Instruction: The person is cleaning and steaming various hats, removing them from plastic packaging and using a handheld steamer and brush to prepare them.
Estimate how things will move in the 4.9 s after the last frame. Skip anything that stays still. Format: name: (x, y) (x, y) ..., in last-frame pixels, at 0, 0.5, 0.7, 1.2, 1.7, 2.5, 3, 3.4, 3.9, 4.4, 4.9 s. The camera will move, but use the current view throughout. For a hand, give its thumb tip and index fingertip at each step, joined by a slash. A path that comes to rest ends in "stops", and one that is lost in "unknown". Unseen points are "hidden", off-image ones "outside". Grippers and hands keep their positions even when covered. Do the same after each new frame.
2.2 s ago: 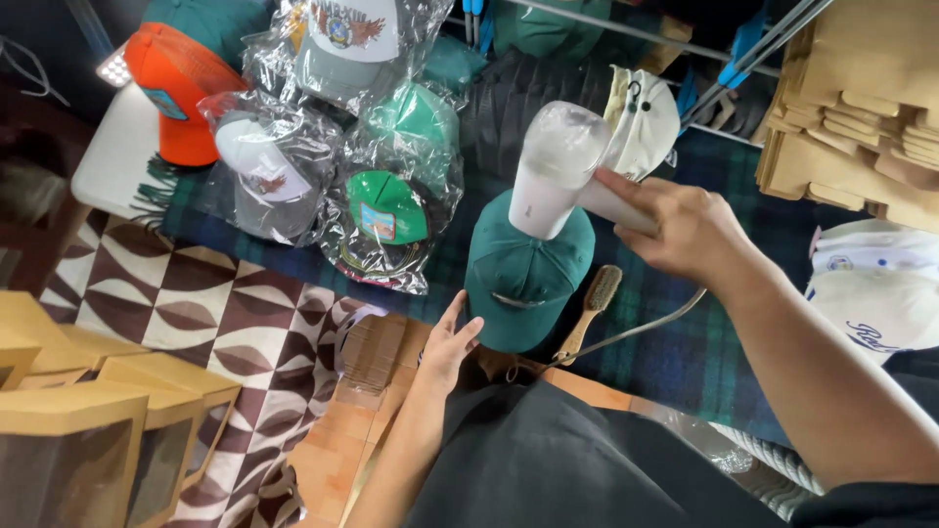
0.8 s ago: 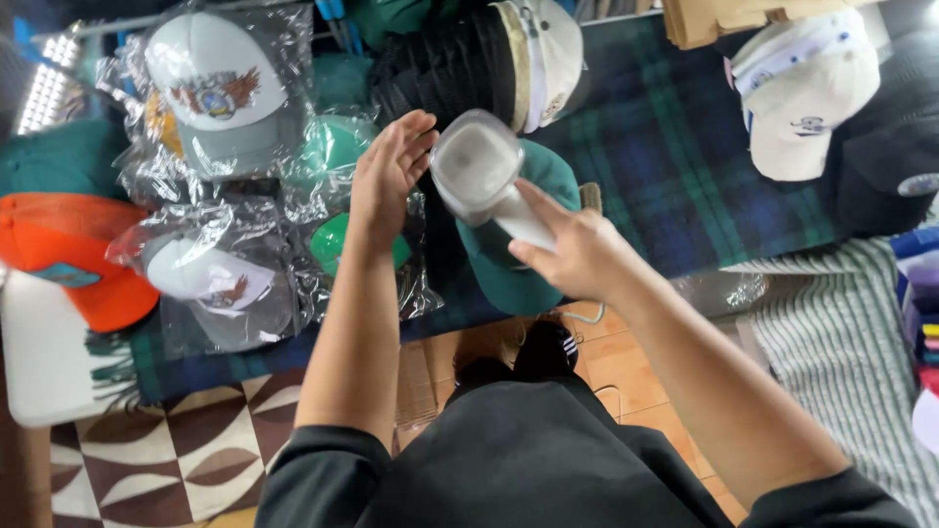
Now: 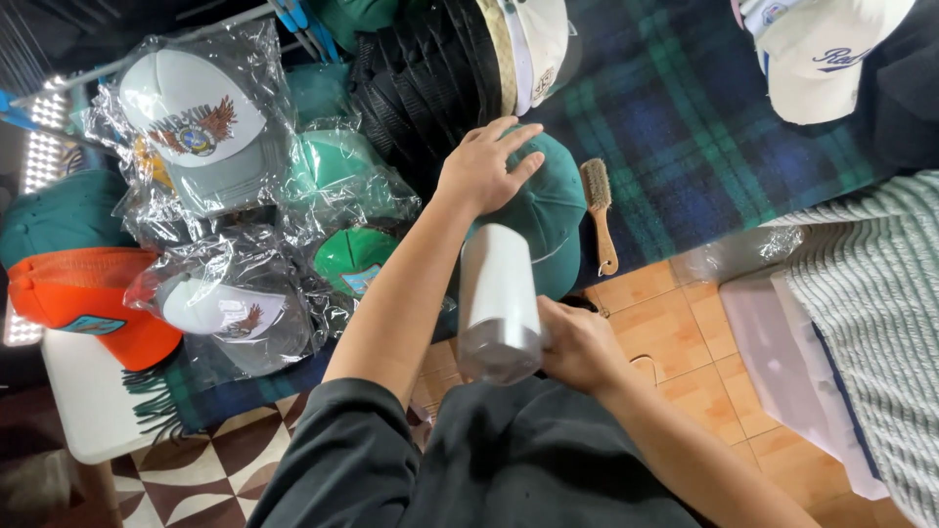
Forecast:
white handheld steamer: (499, 301) (485, 316) (542, 321) (616, 289) (634, 259) (630, 232) (655, 232) (640, 252) (637, 257) (601, 299) (526, 329)
left hand: (540, 155)/(538, 129) (538, 157)/(534, 129) (539, 156)/(533, 128) (537, 155)/(532, 126) (539, 152)/(534, 124) (537, 155)/(533, 126) (536, 152)/(533, 124) (533, 155)/(530, 127) (490, 147)/(485, 130) (477, 283)/(501, 277) (467, 292)/(507, 287)
right hand: (536, 351)/(534, 316) (524, 352)/(517, 323) (571, 350)/(567, 327) (584, 324)/(588, 331) (594, 300)/(598, 299) (602, 278)/(614, 308) (618, 273)/(621, 294) (604, 288)/(606, 296) (602, 291)/(604, 302) (586, 332)/(599, 359) (555, 359)/(563, 336)

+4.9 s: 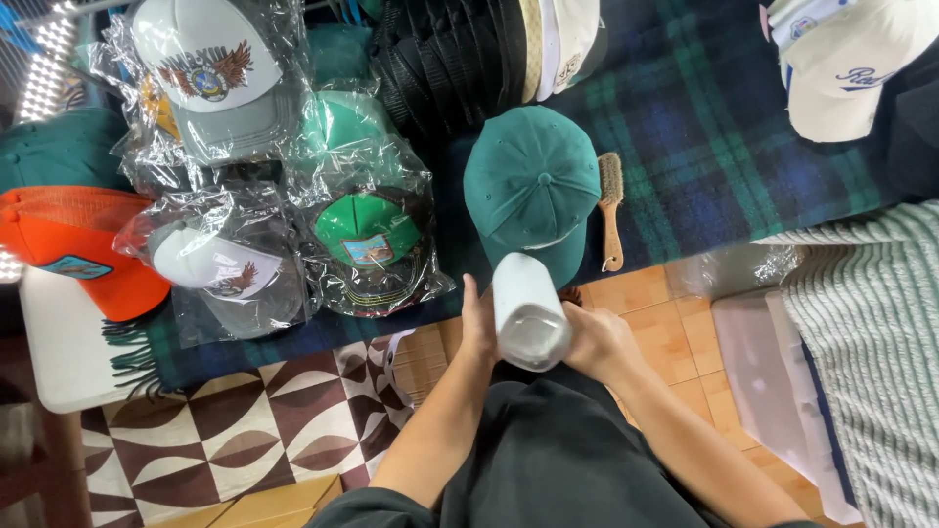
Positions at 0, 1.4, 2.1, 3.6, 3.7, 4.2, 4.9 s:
white handheld steamer: (528, 311) (697, 171) (642, 109) (644, 127) stops
wooden brush: (610, 210) (610, 210) (610, 210) (601, 207) (597, 234) (603, 137) (546, 182)
left hand: (469, 272)/(509, 273) (499, 272)/(507, 280) (514, 274)/(494, 270) (528, 276)/(473, 240) (528, 277)/(473, 241) (523, 274)/(479, 246) (514, 268)/(480, 251)
right hand: (552, 346)/(562, 325) (669, 206)/(673, 207) (635, 152)/(655, 166) (615, 232)/(610, 196) (608, 250)/(605, 219) (615, 150)/(609, 130) (566, 162)/(540, 163)

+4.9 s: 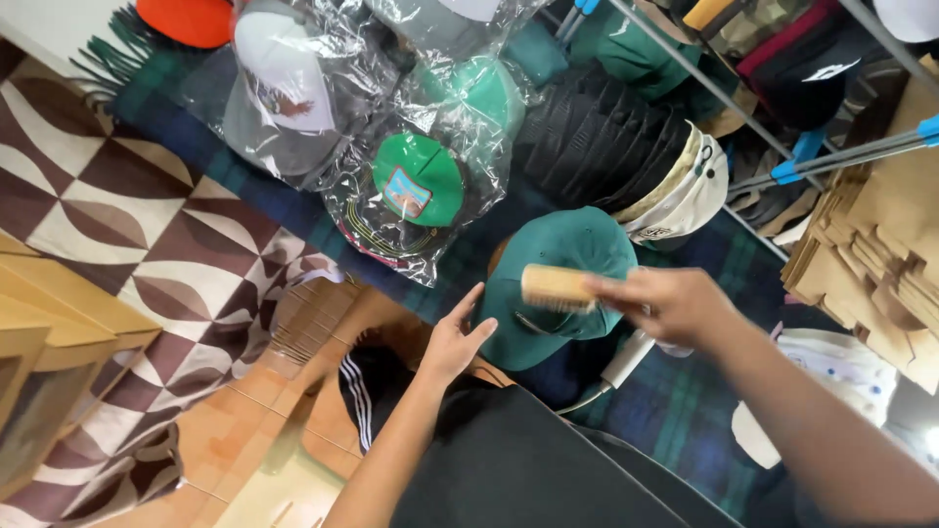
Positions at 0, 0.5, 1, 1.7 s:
wooden brush: (584, 290) (510, 303) (611, 194) (522, 374)
left hand: (493, 323)/(479, 285) (437, 305)/(481, 296) (433, 304)/(477, 306) (440, 275)/(478, 298)
right hand: (615, 293)/(597, 274) (539, 295)/(548, 298) (621, 207)/(608, 190) (527, 399)/(528, 373)

